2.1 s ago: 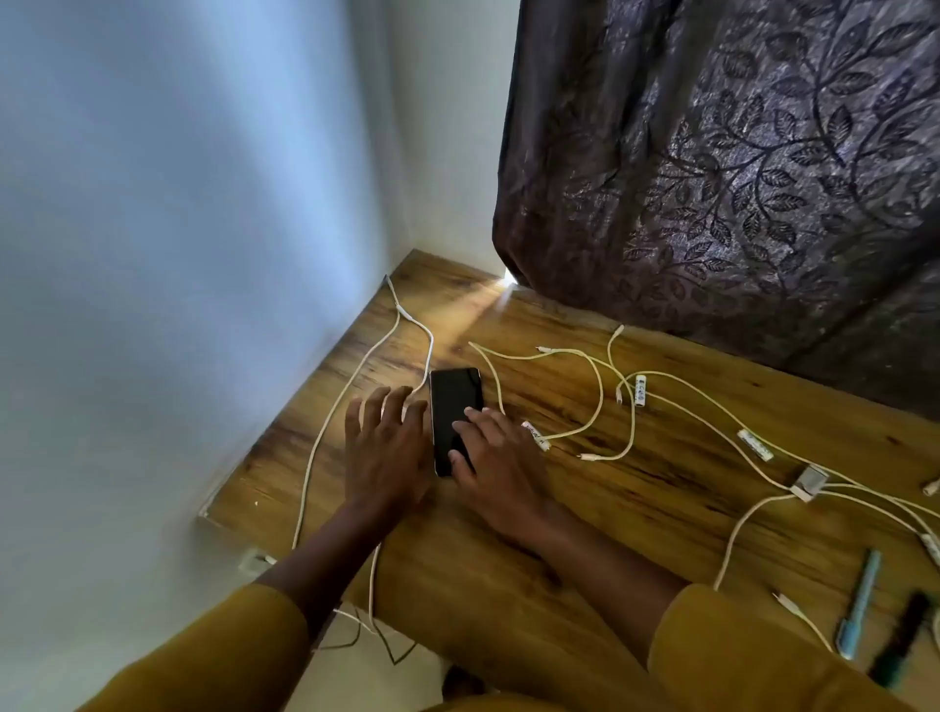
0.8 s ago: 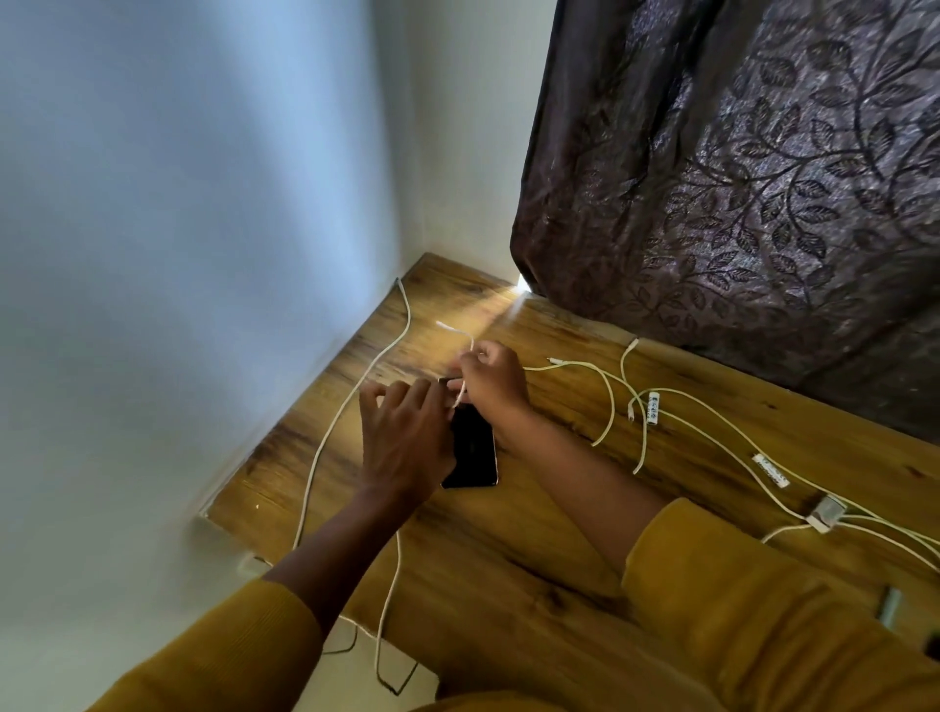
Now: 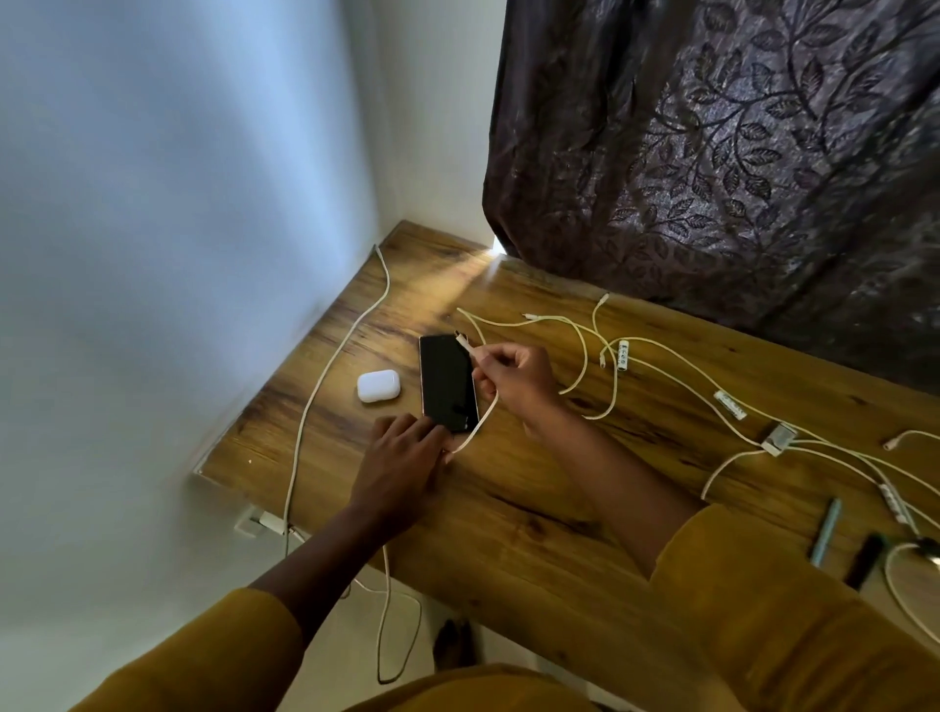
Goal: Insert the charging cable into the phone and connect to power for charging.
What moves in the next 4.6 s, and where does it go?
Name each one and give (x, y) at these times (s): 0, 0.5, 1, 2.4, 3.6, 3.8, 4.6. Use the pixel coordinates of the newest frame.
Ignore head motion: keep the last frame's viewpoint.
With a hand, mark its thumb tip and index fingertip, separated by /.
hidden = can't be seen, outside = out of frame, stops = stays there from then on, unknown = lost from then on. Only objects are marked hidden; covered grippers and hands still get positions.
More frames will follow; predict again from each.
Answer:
black smartphone: (448, 382) (448, 382) (448, 382) (461, 377) (510, 380) (510, 372) (489, 381)
white charging cable: (458, 449) (469, 528) (470, 562) (516, 543) (592, 547) (597, 540) (592, 535)
left hand: (447, 455)/(446, 444) (439, 424)/(440, 396) (445, 447)/(454, 392) (462, 405)/(501, 391) (517, 381)/(531, 359) (508, 375)/(521, 355) (500, 382)/(520, 364)
right hand: (479, 353)/(475, 354) (473, 413)/(479, 419) (464, 455)/(469, 463) (512, 417)/(514, 416) (586, 409)/(593, 403) (588, 403)/(598, 396) (566, 405)/(576, 393)

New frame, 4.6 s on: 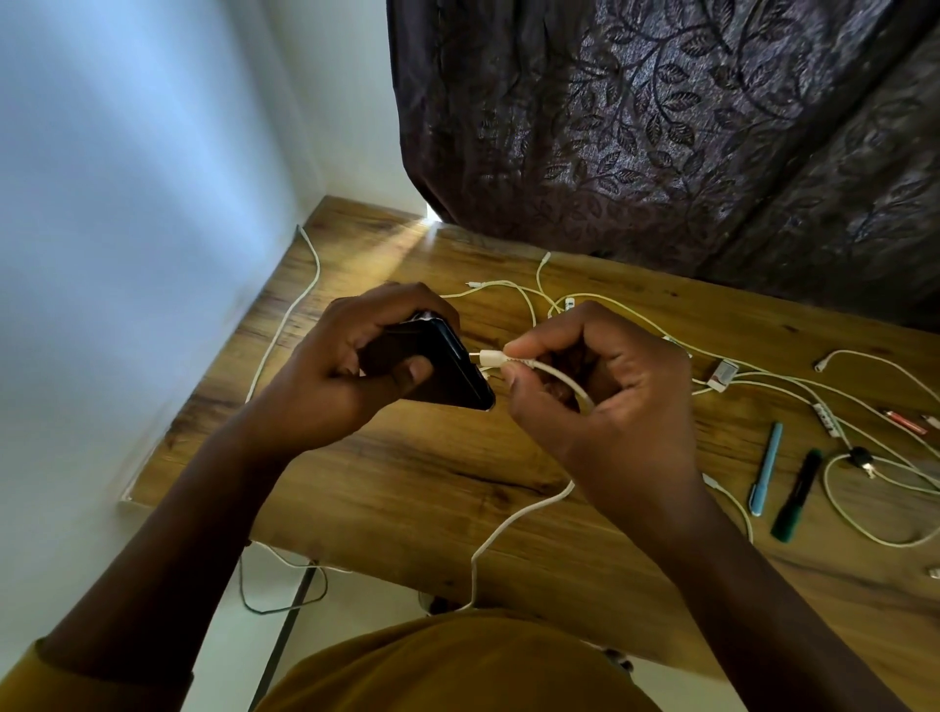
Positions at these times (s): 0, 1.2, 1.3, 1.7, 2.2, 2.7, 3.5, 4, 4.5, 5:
black smartphone: (423, 357) (434, 372) (434, 373) (438, 374) (436, 367) (440, 386) (424, 387) (396, 371) (393, 366) (384, 365)
white charging cable: (543, 502) (562, 540) (562, 542) (566, 539) (562, 530) (556, 515) (513, 512) (445, 516) stops
left hand: (435, 356)/(452, 333) (449, 374)/(473, 332) (448, 374)/(473, 333) (447, 378)/(482, 336) (442, 370)/(472, 339) (456, 397)/(489, 360) (419, 401)/(391, 344) (415, 429)/(383, 387) (404, 425)/(381, 387) (403, 426)/(380, 389)
right hand: (503, 370)/(511, 357) (510, 394)/(517, 395) (511, 396)/(516, 394) (509, 393)/(511, 392) (507, 382)/(506, 377) (479, 377)/(488, 363) (479, 394)/(476, 391) (445, 401)/(440, 397) (438, 396)/(445, 392) (435, 396)/(441, 383)

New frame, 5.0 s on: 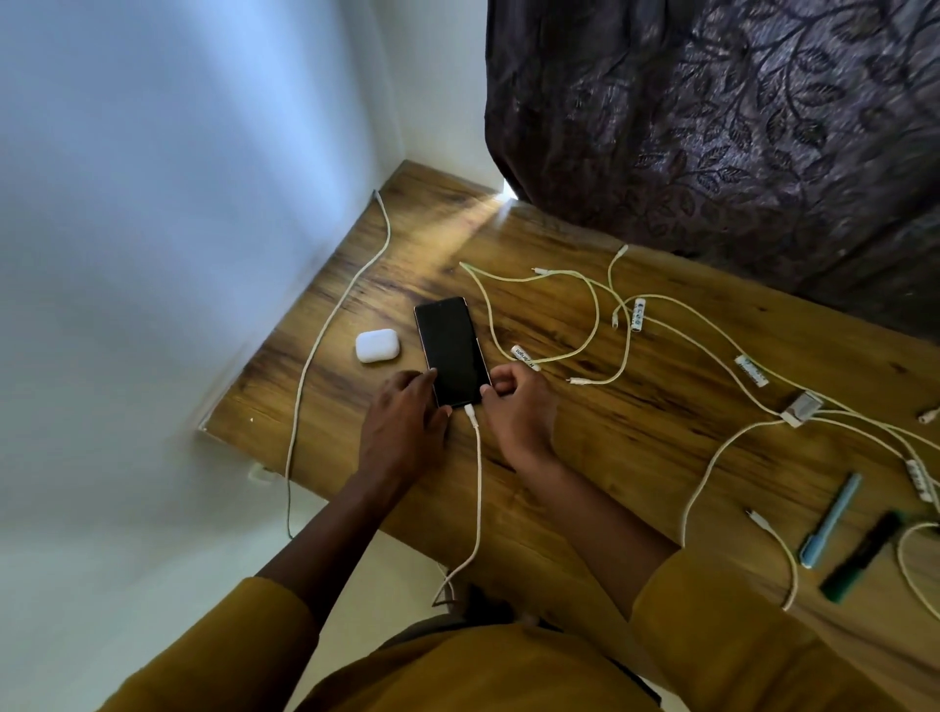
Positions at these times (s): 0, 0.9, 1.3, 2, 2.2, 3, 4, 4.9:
white charging cable: (303, 376) (302, 390) (307, 368) (390, 375) (400, 412) (344, 412) (332, 413) (333, 417)
white earbuds case: (378, 345) (378, 345) (378, 345) (378, 345) (378, 345) (388, 350) (380, 362) (379, 368)
left hand: (448, 407)/(431, 367) (345, 304)/(328, 286) (354, 287)/(354, 290) (386, 383)/(379, 380) (395, 426)/(390, 421) (386, 372)/(410, 342) (390, 392)/(393, 336) (390, 399)/(395, 339)
right hand: (483, 382)/(491, 370) (391, 354)/(394, 345) (388, 348)/(387, 339) (432, 284)/(412, 296) (448, 296)/(429, 298) (417, 367)/(421, 363) (409, 369)/(414, 367) (406, 376)/(411, 373)

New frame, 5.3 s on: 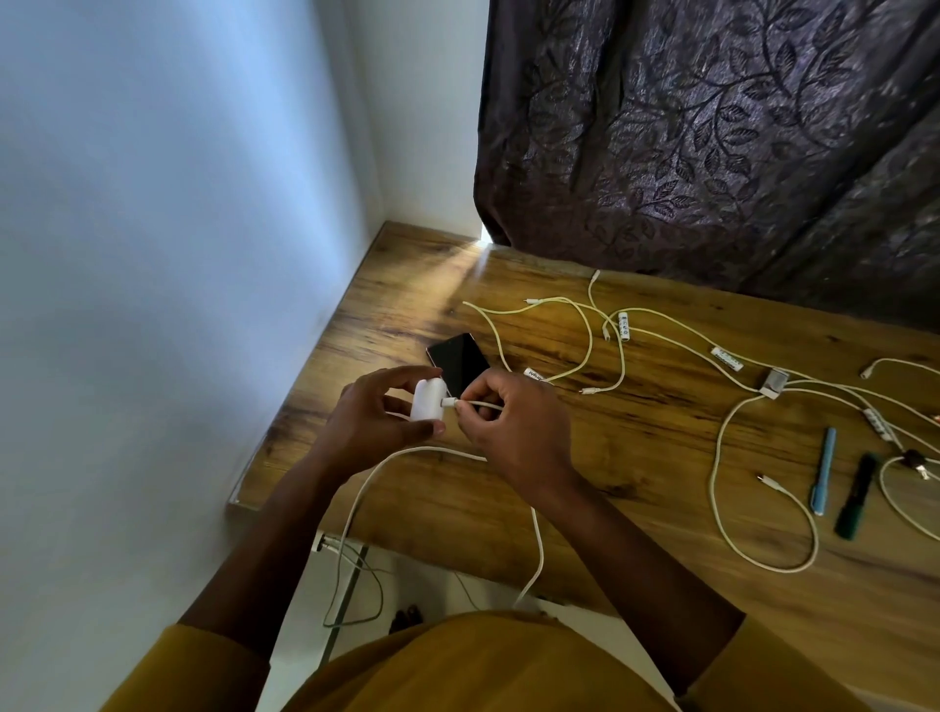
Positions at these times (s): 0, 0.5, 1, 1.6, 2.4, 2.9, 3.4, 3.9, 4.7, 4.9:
white earbuds case: (427, 401) (424, 398) (403, 389) (391, 391) (397, 374) (397, 374) (397, 374) (397, 374) hidden hidden
left hand: (446, 426)/(437, 369) (438, 424)/(437, 368) (411, 418)/(414, 356) (392, 413)/(396, 367) (395, 407)/(378, 350) (367, 439)/(363, 394) (324, 582)/(321, 548) (283, 631)/(296, 604) (309, 604)/(290, 562) (312, 602)/(294, 560)
right hand: (460, 398)/(463, 396) (453, 394)/(456, 392) (428, 410)/(432, 406) (436, 435)/(423, 414) (427, 442)/(433, 401) (411, 494)/(412, 454) (409, 596)/(390, 567) (391, 605)/(382, 583) (334, 562)/(354, 525) (318, 565)/(341, 515)

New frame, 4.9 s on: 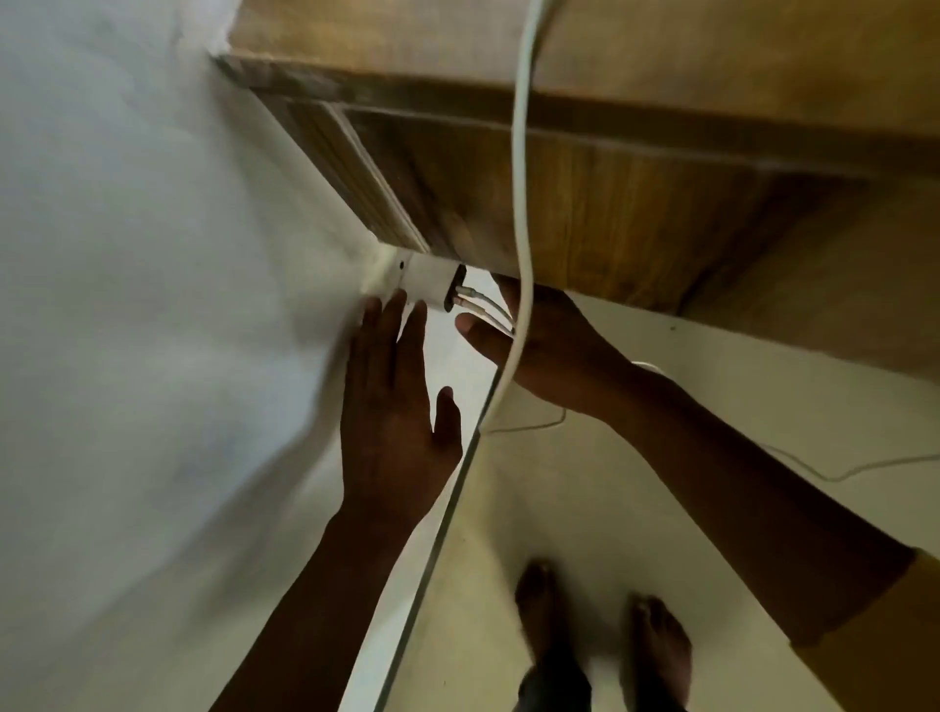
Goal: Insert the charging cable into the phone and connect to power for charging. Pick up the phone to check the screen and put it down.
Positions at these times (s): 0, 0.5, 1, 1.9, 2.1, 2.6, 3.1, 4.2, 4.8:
left hand: (443, 385)/(407, 306) (440, 356)/(411, 297) (433, 333)/(398, 274) (435, 333)/(400, 271) (435, 332)/(400, 269) (460, 348)/(402, 279) (416, 357)/(382, 279) unknown
right hand: (451, 318)/(484, 248) (438, 330)/(458, 256) (445, 308)/(461, 226) (440, 322)/(445, 232) (434, 329)/(433, 252) (468, 325)/(482, 237) (506, 339)/(513, 280) unknown

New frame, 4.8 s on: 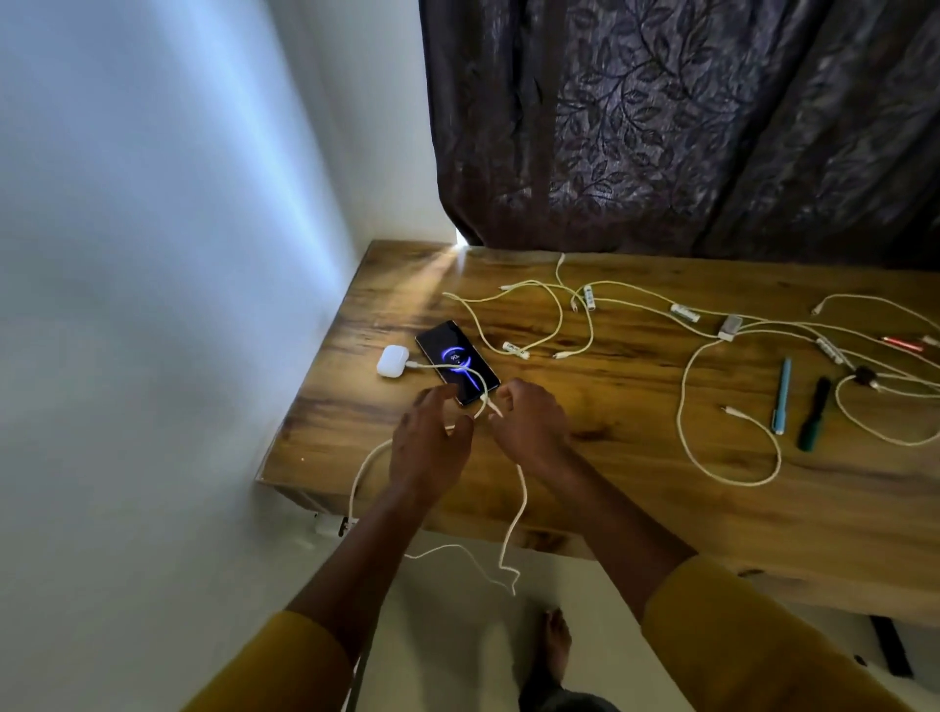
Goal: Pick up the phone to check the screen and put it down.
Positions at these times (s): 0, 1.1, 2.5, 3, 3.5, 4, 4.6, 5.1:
black smartphone: (458, 363) (450, 353) (464, 232) (453, 222) (451, 215) (445, 215) (443, 213) (454, 219)
left hand: (465, 415)/(458, 384) (434, 369)/(428, 394) (429, 227)/(465, 224) (415, 210)/(461, 210) (410, 203)/(456, 198) (401, 193)/(452, 188) (404, 189)/(448, 184) (409, 199)/(455, 190)
right hand: (491, 411)/(497, 392) (441, 382)/(480, 341) (435, 278)/(492, 207) (421, 259)/(487, 196) (417, 255)/(481, 188) (448, 224)/(475, 185) (465, 212)/(476, 179) (472, 209)/(484, 190)

